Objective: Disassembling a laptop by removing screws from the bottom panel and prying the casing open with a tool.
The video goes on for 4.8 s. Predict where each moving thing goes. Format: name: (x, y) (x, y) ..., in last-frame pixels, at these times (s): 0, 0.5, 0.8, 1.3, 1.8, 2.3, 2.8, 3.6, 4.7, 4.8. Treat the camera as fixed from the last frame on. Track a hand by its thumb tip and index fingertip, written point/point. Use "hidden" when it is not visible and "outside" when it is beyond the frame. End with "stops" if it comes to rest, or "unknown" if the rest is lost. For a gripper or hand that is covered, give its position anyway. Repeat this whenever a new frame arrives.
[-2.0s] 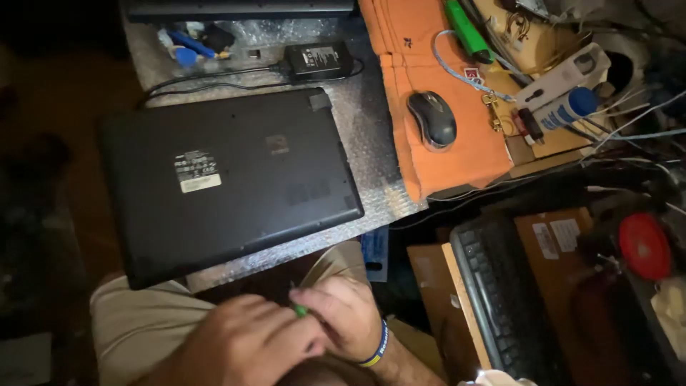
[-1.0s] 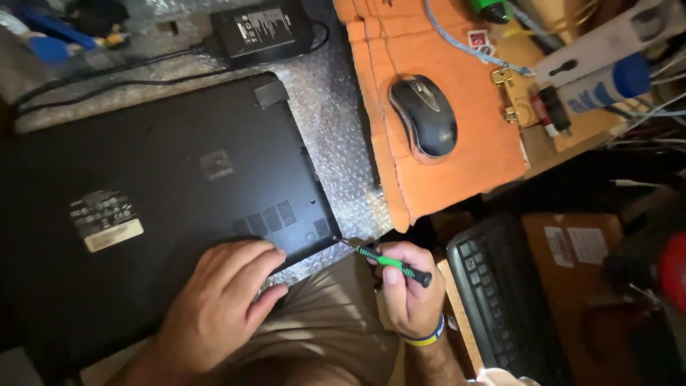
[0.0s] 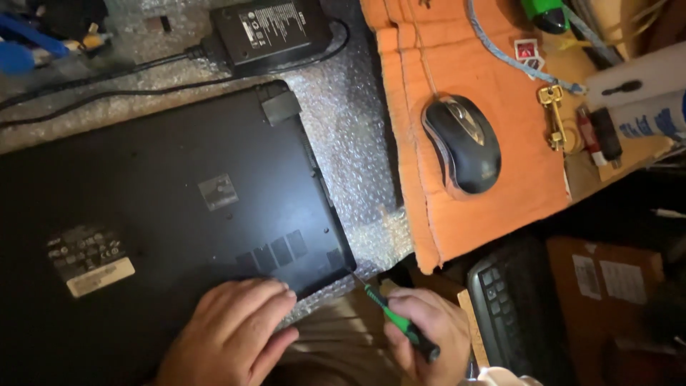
green and black screwdriver: (398, 320) (388, 296) (384, 294) (380, 297) (377, 300) (373, 304) (371, 301) hidden (383, 293) (379, 296)
left hand: (296, 332)/(291, 297) (298, 315)/(296, 290) (360, 299)/(366, 282) (374, 296)/(363, 288) (387, 318)/(368, 307) (374, 302)/(361, 295) (381, 305)/(359, 285) (398, 317)/(374, 297) (378, 314)/(368, 280) (353, 297)/(363, 279)
right hand: (391, 321)/(390, 301) (374, 297)/(387, 276) (370, 303)/(382, 281) (367, 300)/(421, 307) (377, 323)/(379, 301) (367, 317)/(366, 291) (354, 324)/(375, 285) (375, 297)/(397, 291) (380, 307)/(378, 288) (387, 299)/(392, 280)

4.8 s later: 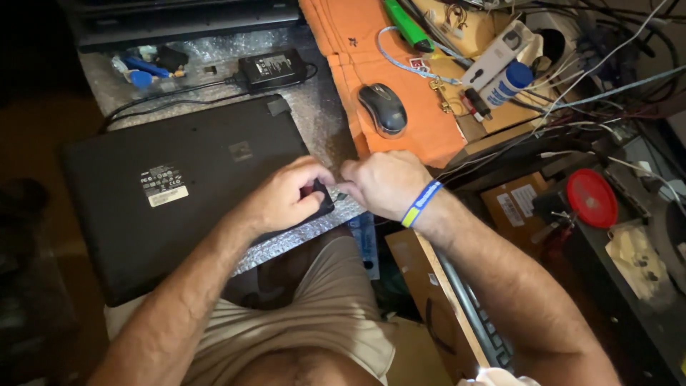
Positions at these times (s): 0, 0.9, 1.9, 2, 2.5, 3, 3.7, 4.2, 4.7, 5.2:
green and black screwdriver: (342, 191) (340, 193) (341, 196) (340, 197) (345, 195) (352, 187) (373, 187) (385, 187) (326, 207) (315, 207)
left hand: (327, 199)/(332, 185) (318, 206)/(330, 199) (315, 208)/(331, 204) (315, 206)/(330, 203) (322, 212)/(329, 201) (323, 197)/(322, 191) (357, 41)/(361, 43) (337, 31)/(342, 27) (292, 212)/(303, 211) (285, 213)/(298, 213)
right hand: (346, 188)/(350, 183) (355, 194)/(345, 191) (344, 211)/(342, 188) (347, 201)/(344, 190) (351, 199)/(348, 189) (358, 195)/(358, 184) (379, 192)/(375, 188) (381, 198)/(389, 181) (322, 213)/(327, 196) (308, 213)/(316, 198)

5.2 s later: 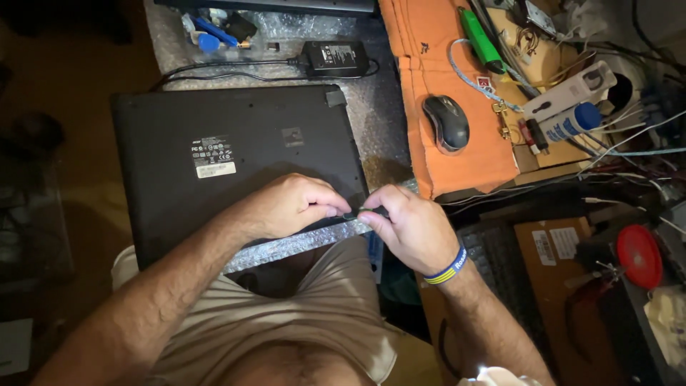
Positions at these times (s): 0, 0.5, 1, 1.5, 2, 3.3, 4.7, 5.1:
green and black screwdriver: (366, 211) (353, 210) hidden hidden hidden hidden (347, 217) (349, 216)
left hand: (338, 212)/(350, 214) (344, 219)/(348, 218) (350, 221)/(345, 210) (327, 219)/(319, 215) (343, 231)/(354, 197) (359, 238)/(352, 207) (318, 213)/(334, 213) (319, 212)/(335, 211)
right hand: (358, 216)/(367, 202) (341, 217)/(361, 199) (345, 212)/(346, 205) (329, 217)/(345, 203) (337, 228)/(332, 212) (339, 226)/(351, 216) (348, 233)/(342, 207) (350, 218)/(352, 206)

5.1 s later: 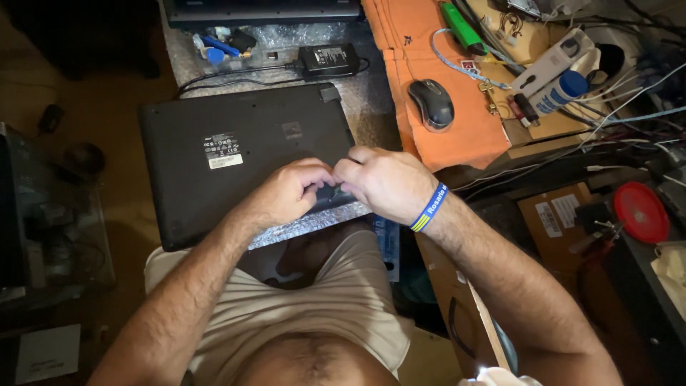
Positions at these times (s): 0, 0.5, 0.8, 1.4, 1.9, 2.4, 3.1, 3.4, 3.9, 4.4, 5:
green and black screwdriver: (341, 187) (343, 180) (365, 173) (400, 182) (401, 175) (329, 172) (275, 196) (268, 202) hidden hidden hidden
left hand: (317, 189)/(331, 187) (330, 199)/(331, 188) (332, 176)/(330, 169) (414, 40)/(419, 41) (407, 13)/(416, 5) (290, 165)/(304, 165) (252, 207)/(266, 204) (249, 209)/(264, 203) (258, 217)/(261, 214) (264, 219)/(261, 202) (276, 221)/(250, 211)
right hand: (341, 188)/(343, 178) (348, 181)/(353, 171) (368, 179)/(373, 170) (405, 184)/(403, 177) (402, 181)/(403, 169) (328, 179)/(330, 166) (265, 203)/(273, 190) (262, 208)/(269, 194) (245, 213)/(261, 199) (223, 254)/(231, 220) (248, 223)/(261, 195)

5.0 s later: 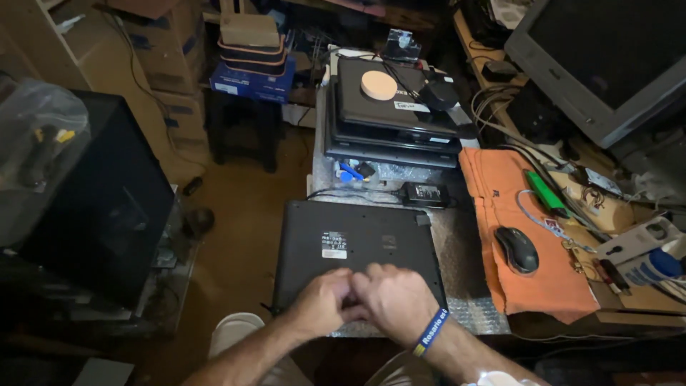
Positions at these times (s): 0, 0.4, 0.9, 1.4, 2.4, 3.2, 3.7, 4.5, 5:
green and black screwdriver: hidden hidden hidden hidden hidden hidden (353, 304) (369, 292) (410, 287)
left hand: (374, 317)/(351, 302) (374, 316)/(366, 299) (370, 318)/(358, 299) (362, 316)/(358, 302) (370, 316)/(359, 308) (360, 317)/(353, 302) (333, 308)/(345, 305) (346, 311)/(352, 297) (352, 284)/(354, 280)
right hand: (347, 311)/(364, 291) (348, 315)/(361, 285) (355, 304)/(367, 294) (348, 316)/(356, 305) (344, 303)/(364, 302) (356, 309)/(352, 308) (362, 309)/(361, 302) (369, 300)/(373, 291) (406, 294)/(409, 285)

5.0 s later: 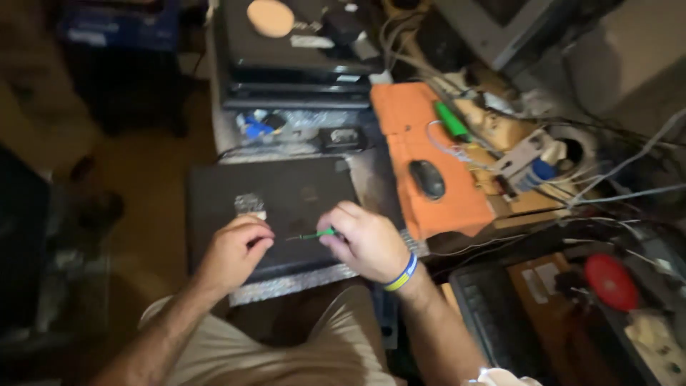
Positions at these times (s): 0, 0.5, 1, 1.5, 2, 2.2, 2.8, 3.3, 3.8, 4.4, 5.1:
green and black screwdriver: (323, 233) (380, 244) (391, 247) (359, 236) (227, 266) (211, 276) (191, 284) hidden hidden (190, 273) (234, 266)
left hand: (271, 241)/(273, 237) (392, 135)/(392, 139) (419, 115)/(407, 122) (269, 176)/(275, 164) (152, 298)/(151, 276) (170, 310)/(164, 280) (179, 303)/(183, 284) (188, 290)/(190, 287) (192, 288)/(195, 281) (197, 245)/(178, 227) (219, 232)/(210, 234)
right hand: (319, 240)/(322, 231) (381, 246)/(383, 241) (392, 249)/(394, 247) (358, 243)/(364, 234) (224, 270)/(228, 258) (211, 277)/(215, 266) (182, 297)/(189, 282) (167, 292)/(180, 273) (167, 289)/(182, 273) (179, 283)/(194, 263) (212, 285)/(224, 264)

